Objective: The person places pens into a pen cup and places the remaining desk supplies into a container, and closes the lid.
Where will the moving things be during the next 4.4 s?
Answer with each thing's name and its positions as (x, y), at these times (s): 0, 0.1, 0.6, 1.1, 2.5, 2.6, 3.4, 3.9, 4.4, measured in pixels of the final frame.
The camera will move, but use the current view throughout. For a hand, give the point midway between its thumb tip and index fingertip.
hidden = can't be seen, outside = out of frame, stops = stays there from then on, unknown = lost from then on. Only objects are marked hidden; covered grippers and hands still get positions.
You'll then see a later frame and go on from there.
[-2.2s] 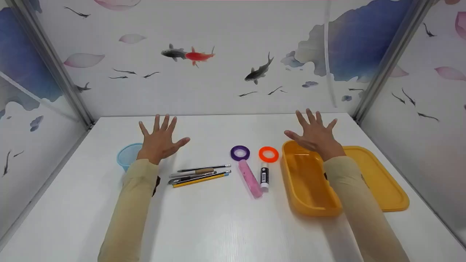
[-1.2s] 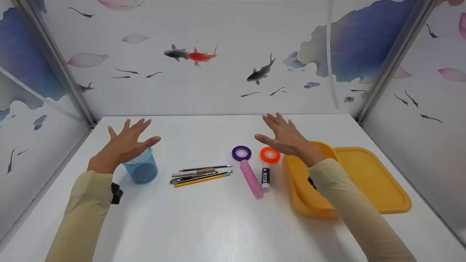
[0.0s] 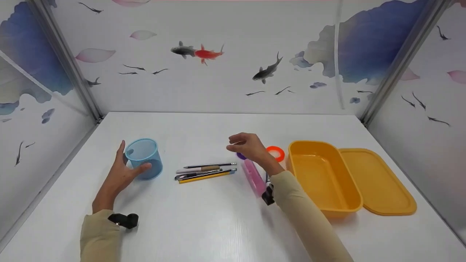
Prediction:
dark pencil with white end: (210, 165) (210, 165) (210, 165) (209, 165) (207, 154) (206, 153) (194, 138) (181, 129) (165, 134)
right hand: (231, 144) (230, 147) (230, 156) (233, 163) (226, 148) (225, 145) (219, 125) (207, 115) (187, 121)

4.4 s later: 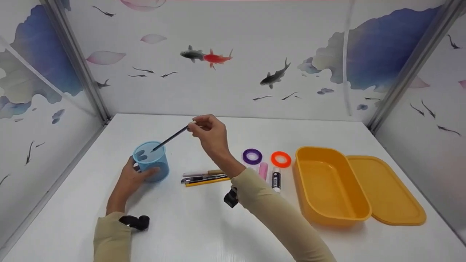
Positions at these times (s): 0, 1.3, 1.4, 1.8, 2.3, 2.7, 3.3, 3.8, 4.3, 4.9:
dark pencil with white end: (173, 137) (160, 154) (161, 153) (161, 153) stops
white pen with tan cap: (204, 173) (204, 173) (204, 173) (204, 173) (204, 173) (204, 173) (204, 173) (208, 174) (211, 172) (214, 165)
right hand: (196, 124) (174, 143) (174, 143) (179, 142) (198, 146) (208, 151) (217, 158) (216, 166) (218, 169) (220, 166)

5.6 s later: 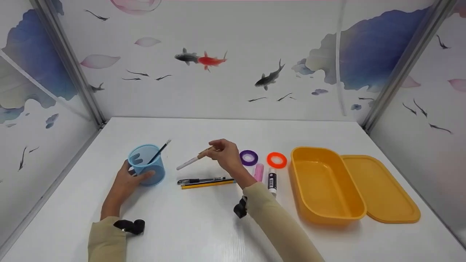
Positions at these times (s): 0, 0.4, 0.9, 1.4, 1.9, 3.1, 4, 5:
white pen with tan cap: (195, 159) (187, 151) (177, 144) (163, 146) (159, 152) (153, 157) stops
right hand: (210, 149) (205, 140) (195, 133) (179, 133) (171, 139) (166, 150) (201, 154) (218, 170)

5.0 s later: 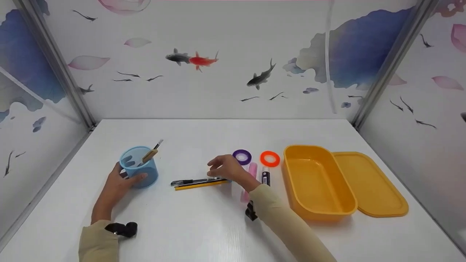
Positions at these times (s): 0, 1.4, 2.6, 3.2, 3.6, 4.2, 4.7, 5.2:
clear pen with black cap: (195, 181) (193, 177) (186, 163) (179, 138) (173, 127) (159, 134) (154, 144) (153, 147)
right hand: (211, 170) (217, 177) (201, 145) (195, 120) (192, 111) (177, 117) (166, 130) (161, 137)

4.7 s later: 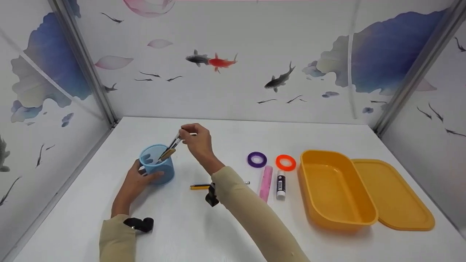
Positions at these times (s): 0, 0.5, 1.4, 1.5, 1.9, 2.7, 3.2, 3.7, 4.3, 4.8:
black pencil: (203, 185) (203, 185) (203, 185) (203, 185) (203, 185) (203, 185) (203, 185) (224, 187) (220, 184) (217, 181)
right hand: (185, 131) (180, 137) (192, 139) (196, 141) (211, 156) (244, 168) (246, 177) (248, 181) (246, 177) (240, 168)

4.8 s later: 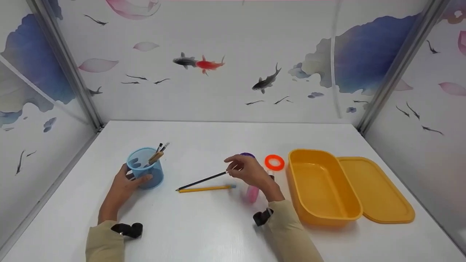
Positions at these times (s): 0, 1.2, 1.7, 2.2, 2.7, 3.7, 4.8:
black pencil: (205, 180) (187, 132) (170, 133) (163, 144) (159, 149) stops
right hand: (229, 168) (213, 117) (195, 117) (180, 125) (171, 134) (187, 142) (217, 165)

